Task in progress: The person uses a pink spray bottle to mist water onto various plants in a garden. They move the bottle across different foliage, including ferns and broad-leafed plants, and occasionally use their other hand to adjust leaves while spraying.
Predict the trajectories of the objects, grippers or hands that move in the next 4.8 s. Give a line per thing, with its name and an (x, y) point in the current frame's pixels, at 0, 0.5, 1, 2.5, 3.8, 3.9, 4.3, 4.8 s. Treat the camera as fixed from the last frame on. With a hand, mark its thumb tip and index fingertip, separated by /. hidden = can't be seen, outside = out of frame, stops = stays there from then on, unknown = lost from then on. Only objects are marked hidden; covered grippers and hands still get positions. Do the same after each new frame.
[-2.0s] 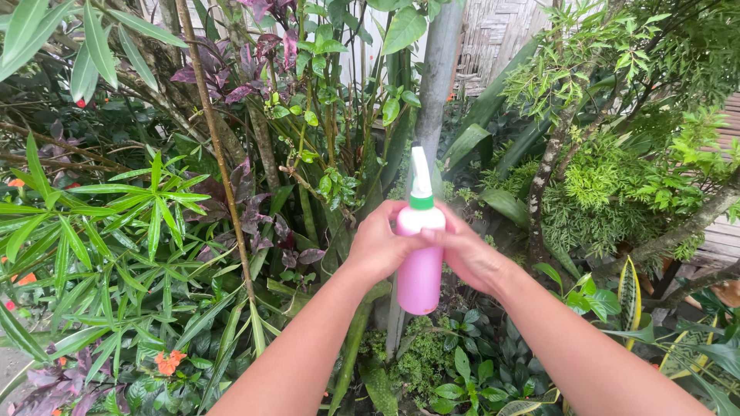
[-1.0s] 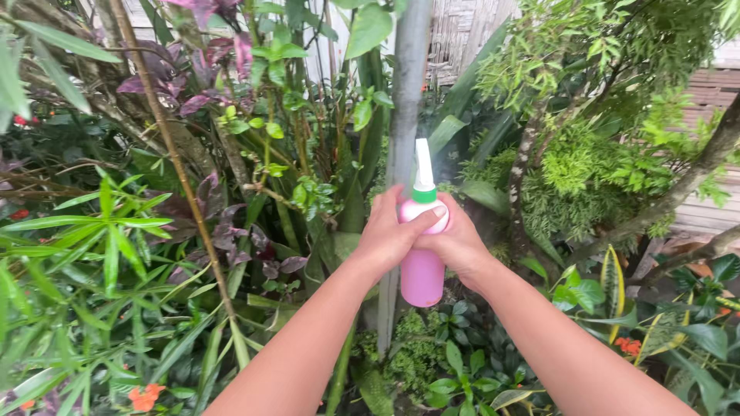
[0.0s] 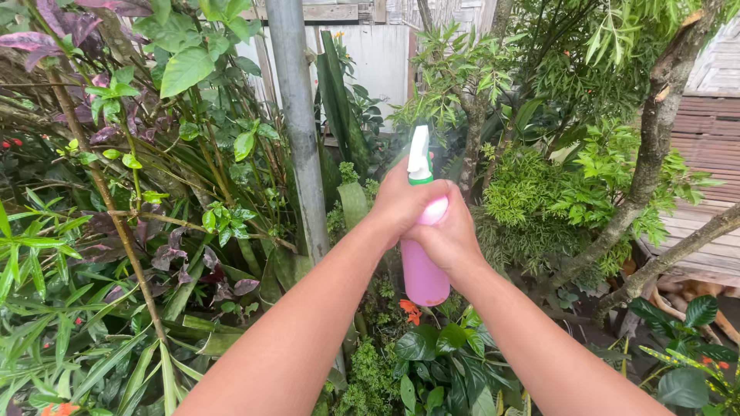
left hand: (442, 189)/(429, 163) (444, 184)/(435, 158) (425, 176)/(416, 160) (453, 187)/(442, 171) (432, 178)/(417, 163) (432, 177)/(417, 164) (430, 186)/(419, 173) (443, 187)/(431, 171)
right hand: (399, 231)/(425, 195) (402, 232)/(428, 190) (407, 229)/(426, 176) (464, 209)/(476, 182) (465, 226)/(482, 194) stops

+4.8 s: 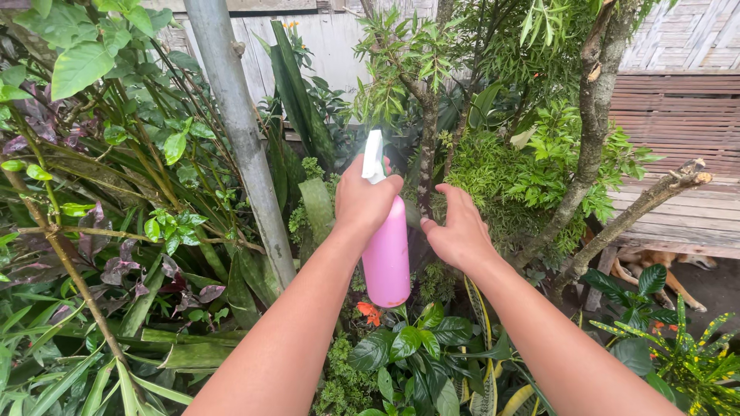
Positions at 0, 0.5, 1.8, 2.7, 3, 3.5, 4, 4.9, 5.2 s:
pink spray bottle: (383, 226) (390, 226) (384, 229) (383, 233) (373, 227) (372, 229) (353, 227) (355, 227) (361, 226)
left hand: (395, 181)/(383, 165) (402, 183)/(392, 165) (392, 187)/(379, 169) (383, 186)/(372, 168) (372, 183)/(364, 168) (372, 185)/(367, 161) (356, 183)/(354, 162) (365, 185)/(368, 165) (369, 184)/(369, 159)
right hand: (423, 222)/(442, 185) (429, 223)/(448, 185) (431, 230)/(449, 195) (427, 238)/(445, 200) (425, 239)/(442, 204) (422, 243)/(438, 208) (422, 238)/(438, 196) stops

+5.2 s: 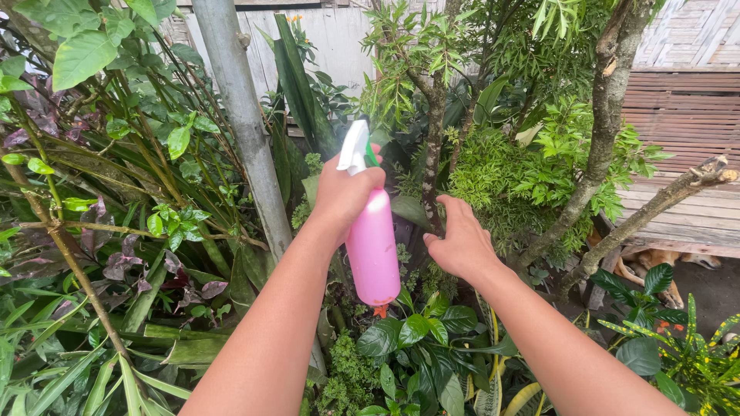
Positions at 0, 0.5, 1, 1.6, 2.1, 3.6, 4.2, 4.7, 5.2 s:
pink spray bottle: (369, 222) (361, 227) (362, 228) (367, 222) (372, 217) (366, 213) (371, 199) (368, 209) (363, 247)
left hand: (377, 180)/(377, 154) (365, 182)/(364, 163) (363, 182)/(362, 166) (379, 176)/(380, 155) (382, 173)/(381, 151) (371, 165)/(368, 151) (381, 149)/(377, 121) (381, 161)/(382, 145) (368, 199)/(366, 183)

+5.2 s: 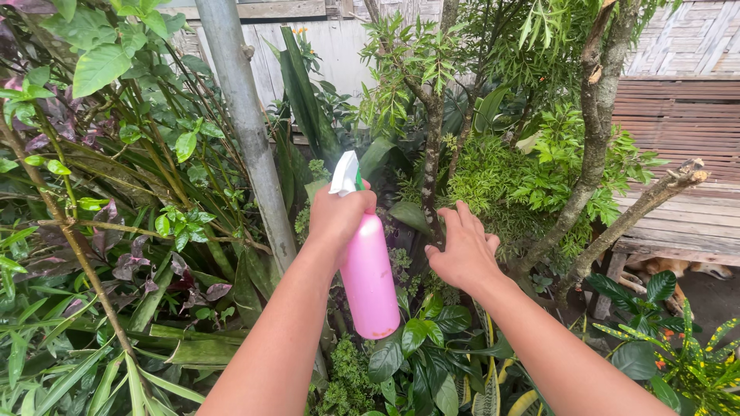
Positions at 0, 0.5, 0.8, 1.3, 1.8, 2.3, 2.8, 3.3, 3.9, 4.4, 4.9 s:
pink spray bottle: (363, 252) (360, 244) (357, 246) (369, 240) (371, 242) (372, 247) (375, 239) (373, 242) (369, 251) (373, 239) (374, 239)
left hand: (369, 205)/(367, 190) (364, 200)/(361, 185) (362, 205)/(359, 189) (379, 199)/(377, 181) (385, 199)/(382, 183) (384, 202)/(380, 189) (385, 196)/(383, 176) (387, 196)/(384, 177) (377, 208)/(371, 187) (383, 196)/(379, 177) (387, 195)/(386, 179)

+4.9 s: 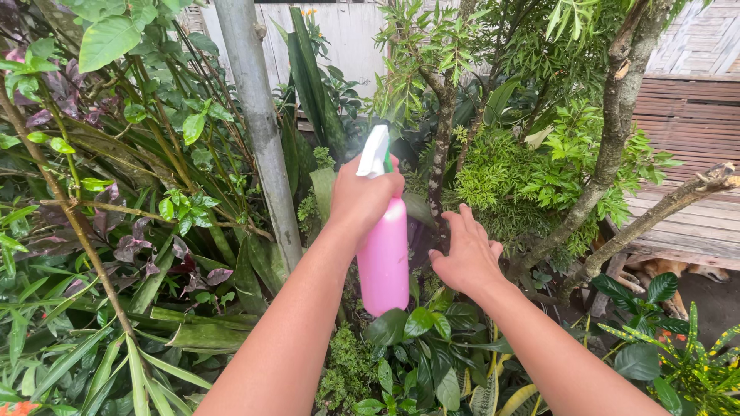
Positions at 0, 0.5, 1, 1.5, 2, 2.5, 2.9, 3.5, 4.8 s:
pink spray bottle: (380, 229) (383, 229) (386, 227) (377, 228) (373, 235) (384, 242) (379, 242) (371, 258) (374, 249)
left hand: (396, 184)/(396, 168) (399, 186)/(398, 169) (400, 184)/(399, 164) (387, 185)/(382, 167) (382, 192)/(379, 176) (397, 199)/(395, 182) (391, 199)/(388, 180) (376, 214)/(361, 191) (367, 205)/(318, 183)
right hand: (432, 256)/(449, 213) (431, 250)/(448, 207) (436, 251)/(452, 208) (435, 252)/(453, 209) (433, 255)/(449, 212) (437, 261)/(454, 218) (435, 265)/(450, 221) (409, 273)/(417, 224) (356, 213)/(355, 201)

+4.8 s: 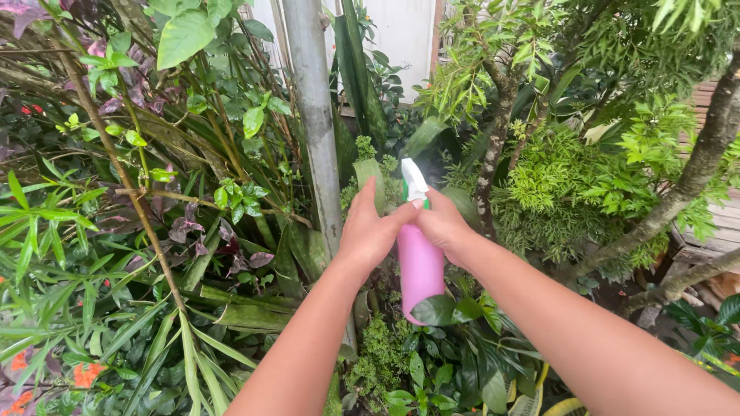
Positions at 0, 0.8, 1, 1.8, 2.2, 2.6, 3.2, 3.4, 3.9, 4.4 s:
pink spray bottle: (420, 247) (417, 261) (413, 267) (425, 265) (438, 280) (441, 276) (434, 278) (435, 279) (440, 272) (435, 257)
left hand: (419, 204)/(366, 176) (386, 201)/(361, 182) (388, 202)/(365, 178) (395, 208)/(369, 186) (397, 210)/(374, 191) (394, 209)/(375, 195) (381, 208)/(363, 195) (379, 208)/(362, 195) (389, 205)/(375, 190) (387, 200)/(373, 183)
right hand: (403, 209)/(402, 196) (392, 224)/(396, 226) (385, 230)/(389, 234) (398, 235)/(401, 236) (413, 245)/(416, 243) (413, 245)/(414, 242) (402, 242)/(409, 246) (405, 243)/(411, 250) (413, 241)/(414, 244) (410, 226)/(410, 225)

